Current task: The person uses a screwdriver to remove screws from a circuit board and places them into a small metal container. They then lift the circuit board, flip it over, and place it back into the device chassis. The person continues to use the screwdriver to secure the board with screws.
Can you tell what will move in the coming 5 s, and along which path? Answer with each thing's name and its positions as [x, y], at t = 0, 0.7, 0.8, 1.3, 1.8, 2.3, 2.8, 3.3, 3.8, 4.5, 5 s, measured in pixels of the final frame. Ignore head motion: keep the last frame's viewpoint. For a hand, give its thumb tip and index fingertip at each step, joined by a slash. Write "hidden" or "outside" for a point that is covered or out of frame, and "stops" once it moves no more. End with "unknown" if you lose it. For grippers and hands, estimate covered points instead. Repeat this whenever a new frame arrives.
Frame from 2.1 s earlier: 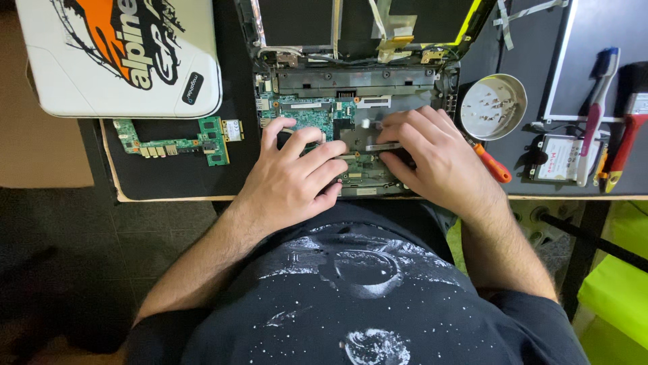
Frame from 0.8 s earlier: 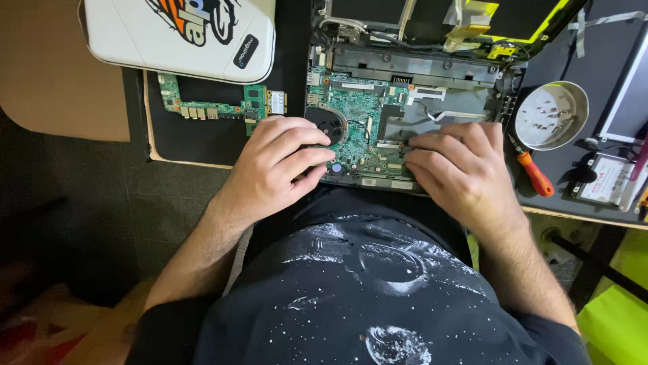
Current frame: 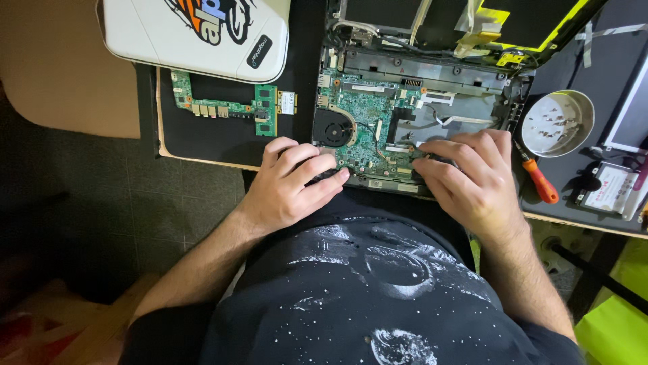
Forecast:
left hand: [344, 175]/[345, 174] [346, 179]/[346, 175] [345, 178]/[346, 174] [341, 182]/[333, 178] [343, 183]/[340, 177] [344, 171]/[344, 173] [342, 172]/[342, 171] [336, 178]/[343, 173] [334, 179]/[340, 174] [324, 166]/[322, 150] [328, 171]/[328, 150]
right hand: [418, 157]/[420, 163] [418, 158]/[418, 162] [415, 159]/[415, 162] [419, 160]/[416, 162] [421, 164]/[422, 165] [422, 163]/[420, 165] [422, 159]/[423, 161] [407, 158]/[402, 165] [393, 173]/[401, 159] [378, 177]/[391, 151] [393, 179]/[392, 151]

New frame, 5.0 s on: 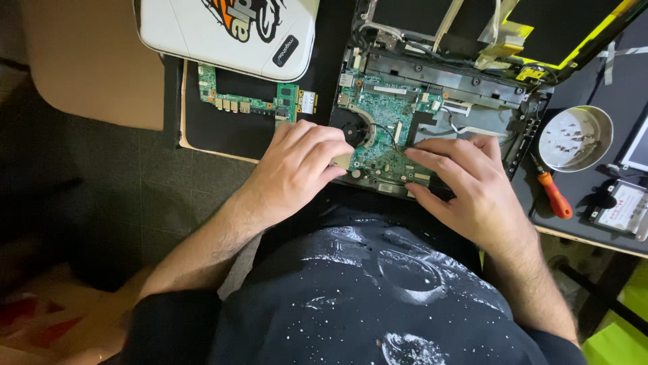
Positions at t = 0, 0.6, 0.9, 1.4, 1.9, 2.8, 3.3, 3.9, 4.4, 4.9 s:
left hand: [344, 170]/[346, 149] [350, 171]/[349, 164] [355, 172]/[350, 165] [352, 159]/[343, 172] [351, 162]/[340, 176] [356, 167]/[339, 183] [359, 169]/[351, 173] [353, 178]/[345, 163] [355, 178]/[346, 163] [347, 173]/[335, 168]
right hand: [408, 182]/[409, 154] [397, 173]/[396, 155] [395, 170]/[400, 152] [397, 169]/[403, 153] [396, 170]/[404, 154] [397, 171]/[406, 157] [407, 162]/[409, 161] [391, 168]/[404, 152] [393, 166]/[402, 153] [355, 173]/[364, 166]

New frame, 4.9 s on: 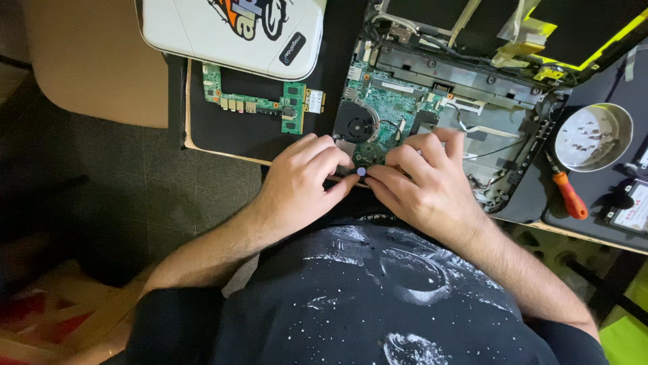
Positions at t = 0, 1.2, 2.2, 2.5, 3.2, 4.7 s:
right hand: [364, 174]/[373, 167] [369, 173]/[379, 173] [362, 170]/[376, 171] [378, 169]/[384, 173] [360, 170]/[373, 167] [365, 170]/[378, 171]

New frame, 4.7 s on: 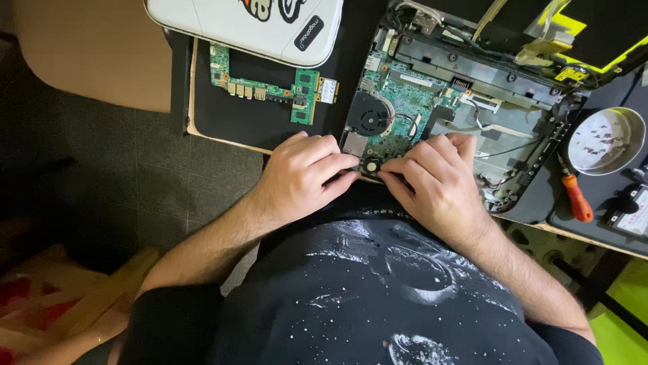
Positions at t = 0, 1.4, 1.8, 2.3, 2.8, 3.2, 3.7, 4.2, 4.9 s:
left hand: [358, 167]/[351, 164] [350, 166]/[359, 167] [356, 167]/[356, 170] [353, 168]/[353, 170] [363, 166]/[358, 167] [373, 164]/[364, 168] [370, 167]/[375, 163] [354, 165]/[351, 161] [365, 165]/[352, 168]

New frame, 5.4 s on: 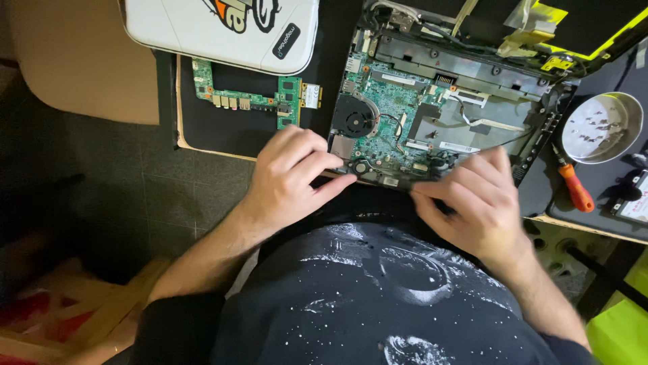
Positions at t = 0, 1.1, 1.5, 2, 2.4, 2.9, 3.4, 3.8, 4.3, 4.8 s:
orange-handled screwdriver: [574, 186] [574, 186] [574, 186] [574, 186] [573, 190] [526, 169] [513, 162] [514, 166] [511, 176] [519, 181]
left hand: [359, 175]/[334, 165] [379, 184]/[378, 173] [384, 184]/[378, 175] [378, 158]/[340, 172] [353, 141]/[350, 142] [328, 133]/[340, 143] [368, 102]/[361, 104] [352, 104]/[347, 107] [345, 112]/[350, 111] [342, 113]/[354, 113]
right hand: [414, 186]/[430, 197] [466, 193]/[468, 192] [465, 195]/[467, 194] [585, 190]/[582, 191] [572, 179]/[572, 183] [529, 166]/[545, 172] [517, 160]/[528, 162] [517, 163]/[527, 166] [515, 173]/[530, 176] [534, 179]/[521, 171]

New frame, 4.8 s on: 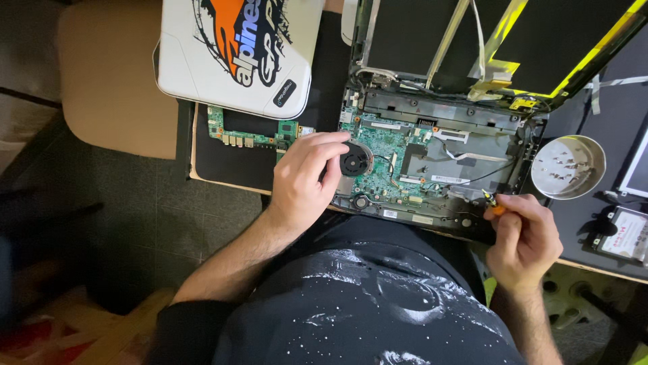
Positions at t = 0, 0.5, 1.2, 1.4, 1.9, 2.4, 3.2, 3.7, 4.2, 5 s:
orange-handled screwdriver: [502, 211] [488, 215] [482, 216] [483, 217] [486, 226] [553, 253] [637, 248] [622, 241] [600, 229] [576, 206]
left hand: [334, 149]/[344, 149] [357, 180]/[359, 175] [382, 167]/[398, 171] [380, 169]/[399, 174] [378, 181]/[377, 179] [386, 198]/[375, 189] [378, 195]/[367, 195] stops
right hand: [515, 209]/[502, 201] [489, 208]/[495, 204] [473, 211]/[478, 203] [473, 212]/[478, 202] [474, 223]/[477, 218] [526, 247]/[547, 246] outside/[572, 259] [623, 231]/[590, 200] [592, 224]/[591, 190] [560, 204]/[568, 178]

